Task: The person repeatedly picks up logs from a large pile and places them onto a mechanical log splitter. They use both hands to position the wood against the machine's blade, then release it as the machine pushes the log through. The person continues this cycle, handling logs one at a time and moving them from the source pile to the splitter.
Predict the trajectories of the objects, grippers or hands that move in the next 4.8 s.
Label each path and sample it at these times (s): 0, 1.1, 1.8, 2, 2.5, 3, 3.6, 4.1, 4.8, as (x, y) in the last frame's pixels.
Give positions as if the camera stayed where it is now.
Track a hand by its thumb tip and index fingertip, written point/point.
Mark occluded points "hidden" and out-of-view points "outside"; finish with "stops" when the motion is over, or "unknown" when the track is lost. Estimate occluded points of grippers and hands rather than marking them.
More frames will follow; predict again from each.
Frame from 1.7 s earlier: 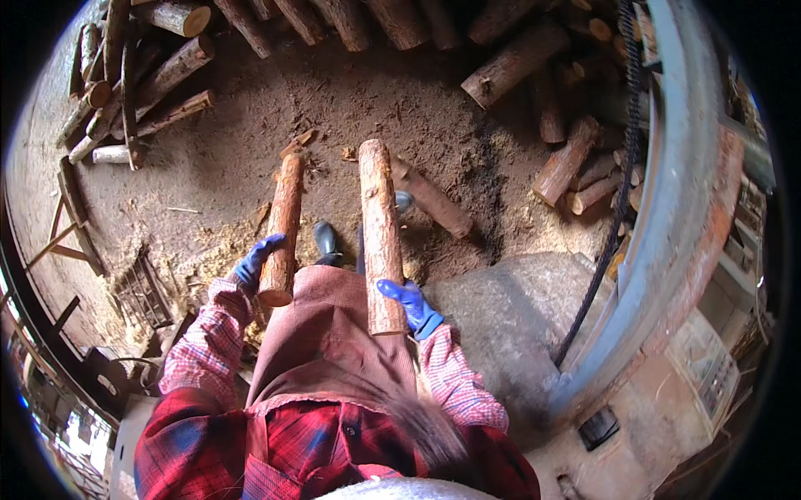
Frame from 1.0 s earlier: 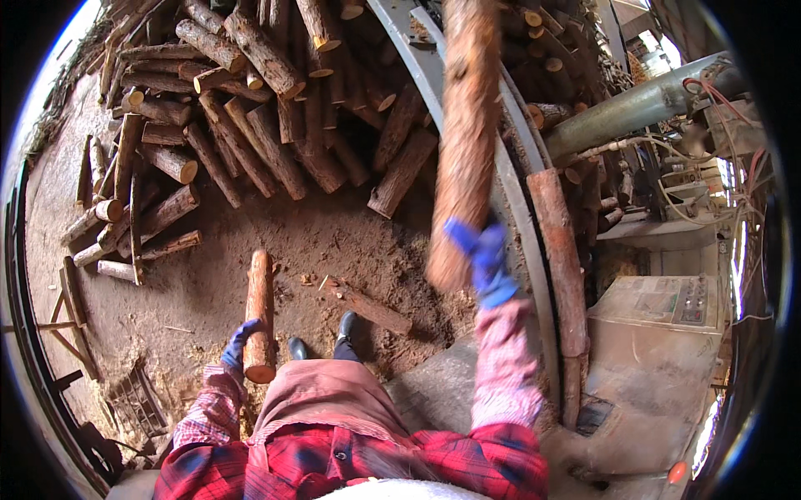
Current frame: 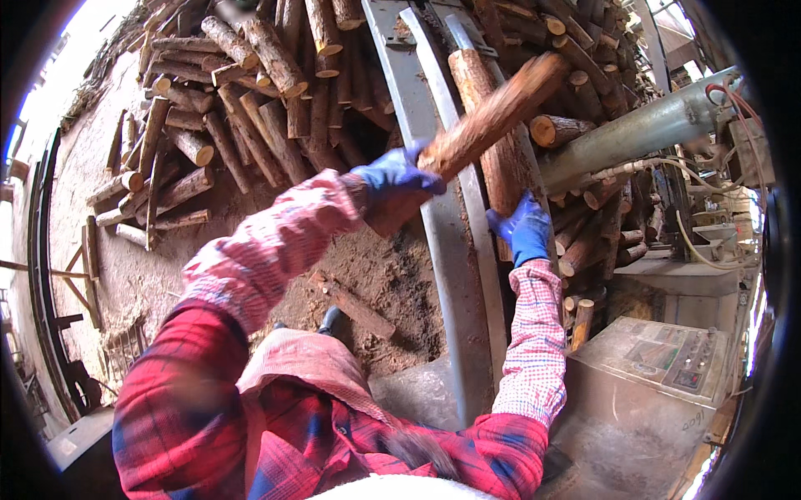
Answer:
pale reddish bark log: (493, 150) (481, 268) (481, 268) (481, 268) (481, 268) (481, 268) (481, 268) hidden hidden
slim reddish-brown log: (469, 137) (494, 15) (479, 181) (479, 181) (479, 181) (479, 181) (479, 181) (479, 181) hidden
rough knotty bark log: (354, 306) (354, 306) (354, 306) (354, 306) (343, 305) (313, 291) (268, 218) outside (478, 100)
left hand: (441, 182)/(441, 151) (417, 84)/(408, 63) (267, 352)/(267, 356) (279, 349)/(277, 345) (283, 309)/(285, 312) (280, 272)/(288, 269) (256, 227)/(273, 226) (341, 81)/(362, 89) (240, 274)/(239, 271)
right hand: (491, 216)/(528, 195) (476, 55)/(519, 39) (345, 205)/(358, 188) (340, 306)/(340, 321) (358, 295)/(345, 307) (308, 302)/(284, 312) (277, 333)/(309, 286) (468, 59)/(507, 37) (373, 87)/(405, 53)

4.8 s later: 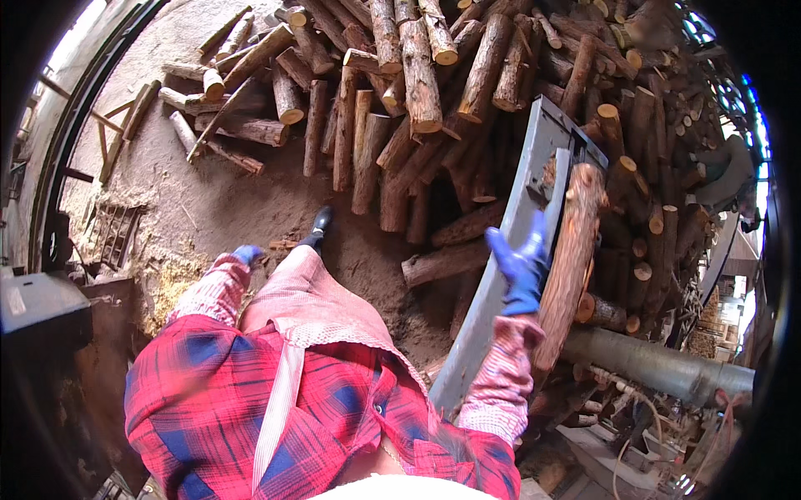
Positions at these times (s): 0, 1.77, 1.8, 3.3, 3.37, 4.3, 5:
thick log with orange patch: (421, 77) (536, 166) (555, 179) (575, 250) stops
long thick stringy-bark log: (486, 65) (486, 65) (486, 65) (485, 65) (486, 67) (469, 153) (586, 211)
left hand: (261, 262)/(262, 256) (537, 104)/(548, 118) (566, 113)/(575, 132) (301, 152)/(301, 159) (305, 148)/(305, 155) (433, 137)/(442, 137) (323, 194)/(315, 194)
right hand: (492, 234)/(541, 216) (517, 206)/(553, 198) (543, 218)/(573, 208) (457, 121)/(494, 127) (460, 121)/(498, 127) (419, 222)/(411, 215) (557, 268)/(596, 254)

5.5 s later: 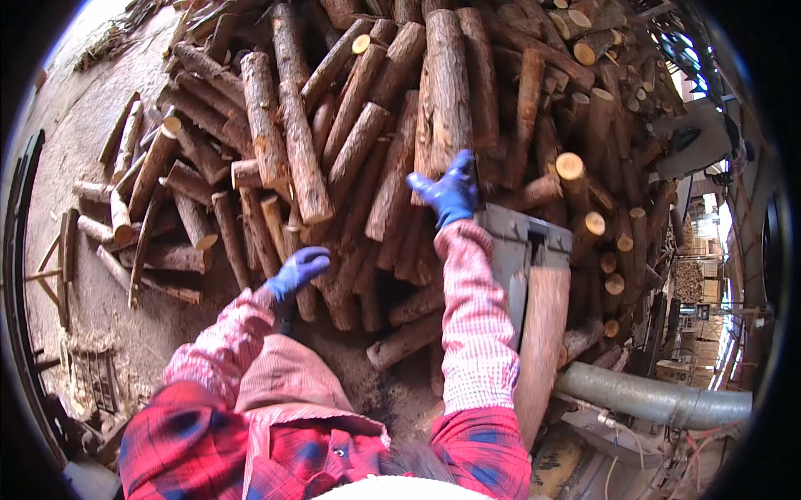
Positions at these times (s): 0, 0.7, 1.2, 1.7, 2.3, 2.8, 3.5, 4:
thick grey-brown log: (448, 87) (336, 278) (471, 320) (542, 261) (550, 316) stops
thick scaly reddish log: (478, 75) (478, 75) (478, 75) (478, 75) (478, 75) (469, 94) (371, 179) (325, 283)
left hand: (327, 261)/(328, 255) (335, 239)/(350, 247) (521, 319)/(514, 266) (419, 331)/(407, 294) (431, 160)/(413, 174) (479, 103)/(441, 87) (339, 205)/(350, 208) (307, 272)/(345, 280)
right hand: (413, 177)/(468, 151) (344, 359)/(333, 355) (434, 409)/(465, 360) (519, 332)/(565, 302) (451, 281)/(476, 251) (454, 251)/(477, 226) (341, 253)/(389, 228) (336, 363)/(357, 323)

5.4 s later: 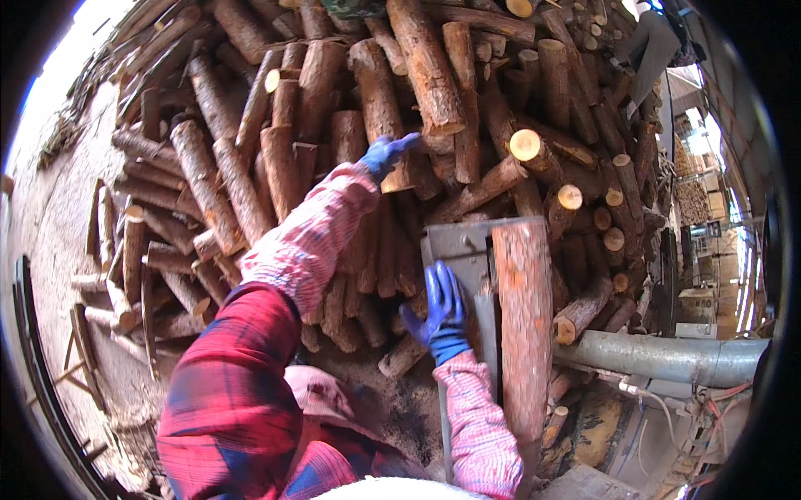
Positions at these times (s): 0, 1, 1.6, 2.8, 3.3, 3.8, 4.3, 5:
thick log with orange streak: (425, 65) (305, 239) (333, 366) (517, 387) stops
brown bark log: (379, 106) (379, 106) (379, 106) (379, 106) (362, 117) (337, 133) (306, 302) (342, 340)
left hand: (416, 138)/(404, 150) (275, 305)/(287, 298) (311, 357)/(324, 343) (301, 311)/(304, 318) (391, 158)/(352, 153) (342, 159)/(338, 138) (271, 344)/(287, 334) (305, 345)/(305, 323)
right hand: (407, 306)/(432, 270) (330, 281)/(359, 261) (338, 404)/(345, 387) (474, 365)/(517, 339) (401, 345)/(422, 320) (405, 341)/(427, 312) (326, 305)/(322, 292) (350, 392)/(366, 343)

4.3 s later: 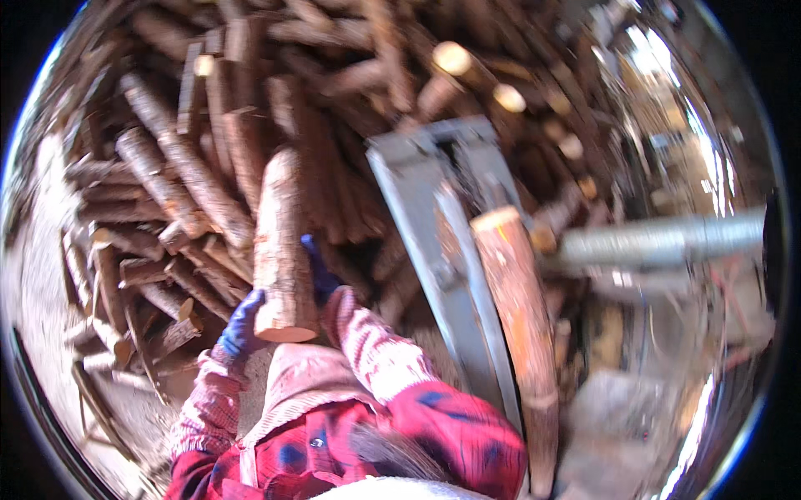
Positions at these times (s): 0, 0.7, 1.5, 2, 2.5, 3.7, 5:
brown bark log: (284, 244) (329, 272) (485, 209) (485, 263) (485, 263) (485, 263) hidden
thick mottled bark log: (160, 181) (160, 181) (160, 181) (160, 181) (165, 186) (371, 298) (513, 328)
long slim grey-brown log: (206, 187) (206, 187) (206, 187) (206, 187) (206, 187) (206, 187) (219, 214)
left hand: (258, 296)/(272, 286) (292, 293)/(288, 272) (268, 297)/(251, 285) (246, 253)/(247, 267) (205, 206)/(179, 216) (349, 277)/(343, 251) (245, 226)/(221, 219)
right hand: (306, 250)/(299, 242) (342, 318)/(350, 271) (488, 245)/(520, 202) (386, 304)/(404, 269) (362, 353)/(376, 327) (381, 313)/(384, 260) (424, 286)/(435, 261)

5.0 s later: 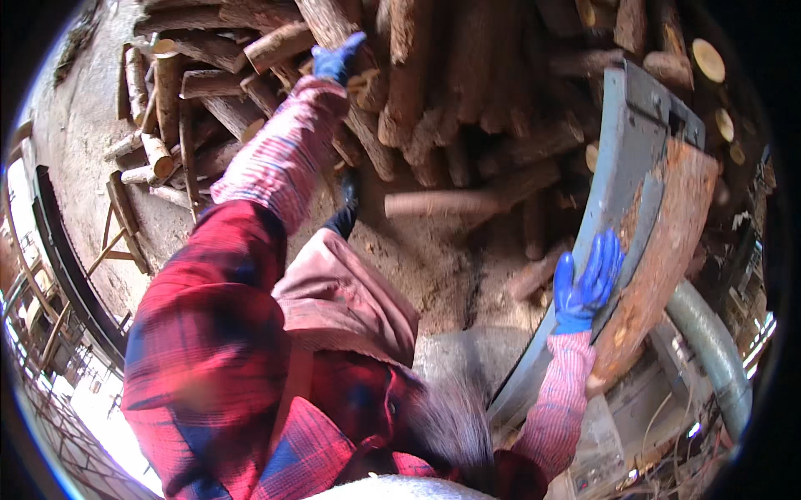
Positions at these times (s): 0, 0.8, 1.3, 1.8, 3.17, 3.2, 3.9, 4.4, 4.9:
long slim grey-brown log: (333, 31) (304, 165) (555, 258) (684, 186) (582, 403) stops
long rough brown log: (407, 69) (407, 69) (407, 69) (407, 69) (381, 99) (376, 107) (612, 412) (551, 390) (556, 390)
left hand: (365, 55)/(334, 38) (314, 221)/(325, 204) (456, 323)/(453, 251) (413, 292)/(399, 252) (360, 73)/(378, 66) (345, 80)/(372, 74) (598, 417)/(615, 389) (572, 382)/(565, 370) (575, 370)/(584, 351)
right hand: (573, 255)/(601, 237) (315, 171)/(309, 168) (512, 245)/(523, 198) (653, 183)/(691, 172) (494, 262)/(555, 242) (460, 259)/(529, 230) (508, 398)/(555, 375) (492, 398)/(519, 378) (480, 386)/(523, 361)

